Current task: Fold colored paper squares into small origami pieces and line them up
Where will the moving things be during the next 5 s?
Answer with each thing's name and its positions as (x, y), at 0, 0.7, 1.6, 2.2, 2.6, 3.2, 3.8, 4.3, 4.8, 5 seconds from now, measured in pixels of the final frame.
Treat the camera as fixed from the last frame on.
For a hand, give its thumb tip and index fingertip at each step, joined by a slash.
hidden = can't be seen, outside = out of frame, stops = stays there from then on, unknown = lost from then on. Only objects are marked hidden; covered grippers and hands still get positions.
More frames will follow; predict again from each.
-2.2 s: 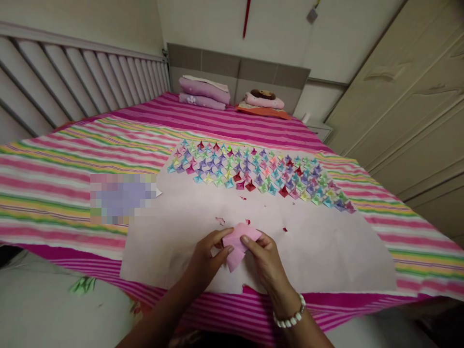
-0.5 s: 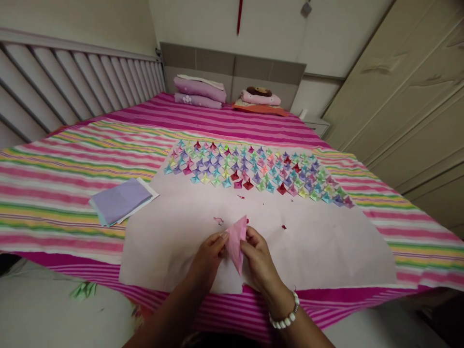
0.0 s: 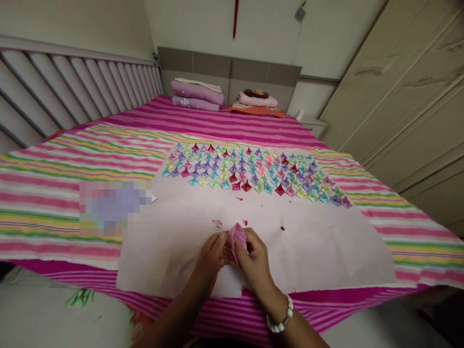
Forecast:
pink origami paper: (237, 240) (230, 249) (231, 232) (227, 230) (230, 234) (230, 228) stops
left hand: (229, 233)/(233, 235) (226, 249)/(229, 233) (229, 245)/(232, 239) (229, 231)/(227, 233) (227, 221)/(225, 231) (225, 235)/(224, 221) (223, 237)/(224, 233) (222, 239)/(229, 238) (226, 238)/(231, 236) (225, 237)/(229, 233)
right hand: (235, 238)/(231, 239) (241, 246)/(234, 237) (235, 238)/(235, 240) (224, 240)/(223, 240) (227, 238)/(227, 240) (229, 235)/(229, 237) (228, 236)/(228, 236) (228, 238)/(230, 240) (231, 238)/(231, 242) (239, 230)/(234, 241)

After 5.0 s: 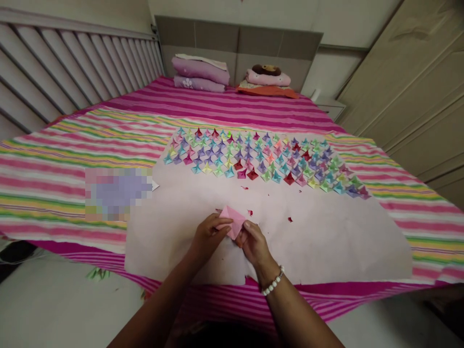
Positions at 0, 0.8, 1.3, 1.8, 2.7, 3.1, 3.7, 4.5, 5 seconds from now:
left hand: (228, 227)/(233, 223) (224, 221)/(217, 221) (229, 231)/(234, 223) (229, 230)/(231, 221) (228, 229)/(231, 227) (230, 228)/(225, 228) (234, 228)/(235, 224) (229, 227)/(232, 226) (228, 227)/(223, 228)
right hand: (243, 221)/(238, 232) (235, 222)/(236, 228) (231, 227)/(231, 226) (232, 228)/(232, 227) (232, 229)/(235, 222) (233, 227)/(235, 228) (235, 225)/(235, 229) stops

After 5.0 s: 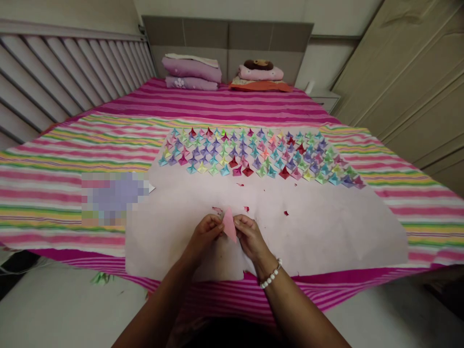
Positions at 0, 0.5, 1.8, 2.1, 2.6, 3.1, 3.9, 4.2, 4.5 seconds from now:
pink origami paper: (229, 225) (230, 224) (235, 227) (236, 224) (230, 216) (229, 217) (229, 219) (228, 216) (223, 216)
left hand: (225, 225)/(219, 226) (225, 223)/(224, 222) (228, 227)/(231, 215) (224, 234)/(241, 228) (226, 221)/(230, 222) (233, 222)/(231, 220) (225, 209)/(226, 217) (231, 213)/(227, 204) (231, 215)/(225, 224)
right hand: (233, 221)/(232, 224) (231, 225)/(231, 218) (236, 222)/(235, 217) (237, 220)/(234, 219) (234, 219)/(231, 220) (230, 222)/(234, 226) (227, 224)/(229, 233) stops

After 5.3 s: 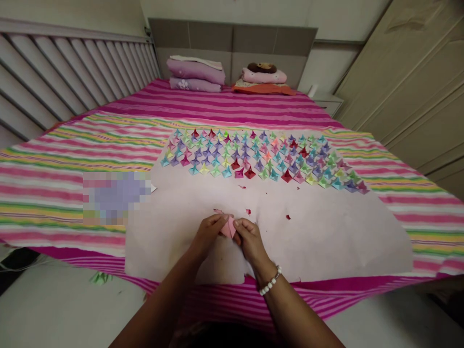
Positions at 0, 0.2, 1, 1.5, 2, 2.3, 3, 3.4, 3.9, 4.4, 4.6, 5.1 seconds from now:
pink origami paper: (228, 227) (228, 226) (228, 225) (230, 222) (229, 222) (229, 223) (224, 225) (226, 229) (226, 225) (227, 223) (226, 226) (227, 216)
left hand: (230, 216)/(232, 226) (228, 222)/(227, 227) (227, 211)/(229, 226) (225, 227)/(221, 221) (225, 226)/(226, 216) (227, 229)/(229, 218) (227, 226)/(225, 228) (225, 229)/(228, 223) (227, 228)/(231, 230) (230, 231)/(230, 226) (225, 226)/(227, 219) (230, 226)/(224, 224)
right hand: (234, 220)/(235, 233) (233, 221)/(234, 232) (223, 231)/(225, 239) (226, 227)/(227, 236) (226, 228)/(226, 234) (226, 228)/(226, 235) (229, 228)/(230, 221) (229, 227)/(230, 226) (232, 229)/(232, 227) (229, 227)/(233, 217) (228, 227)/(232, 215) (238, 219)/(238, 209)

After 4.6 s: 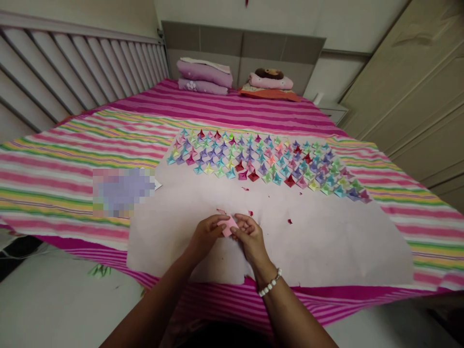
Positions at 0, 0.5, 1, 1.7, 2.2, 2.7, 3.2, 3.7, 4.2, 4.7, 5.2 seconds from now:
pink origami paper: (228, 226) (230, 216) (238, 227) (233, 224) (231, 228) (233, 231) (231, 226) (229, 228) (231, 221) (234, 225) (234, 225)
left hand: (228, 226)/(230, 219) (233, 226)/(227, 224) (231, 236)/(231, 229) (231, 229)/(233, 224) (232, 228)/(233, 227) (232, 226)/(234, 230) (234, 229)/(230, 217) (228, 220)/(231, 228) (231, 226)/(231, 224) (233, 223)/(233, 221) (233, 223)/(232, 219)
right hand: (231, 227)/(235, 216) (241, 220)/(241, 210) (237, 231)/(235, 217) (233, 229)/(235, 220) (234, 229)/(235, 225) (236, 231)/(237, 227) (232, 226)/(234, 228) (234, 225)/(234, 229) (239, 219)/(236, 223) (238, 222)/(237, 227) (237, 223)/(234, 220)

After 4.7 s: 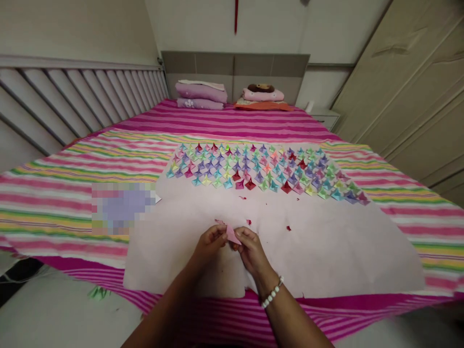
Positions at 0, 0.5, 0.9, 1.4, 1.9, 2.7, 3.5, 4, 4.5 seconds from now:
left hand: (230, 233)/(231, 231) (230, 233)/(230, 230) (233, 234)/(232, 231) (233, 237)/(235, 233) (227, 244)/(242, 238) (230, 234)/(231, 236) (232, 230)/(231, 236) (226, 225)/(221, 240) (227, 230)/(220, 242)
right hand: (236, 232)/(235, 237) (235, 233)/(232, 230) (233, 233)/(233, 233) (232, 235)/(232, 233) (238, 231)/(237, 230) (232, 235)/(233, 233) (228, 238)/(232, 242) (226, 240)/(227, 244) (226, 240)/(227, 234)

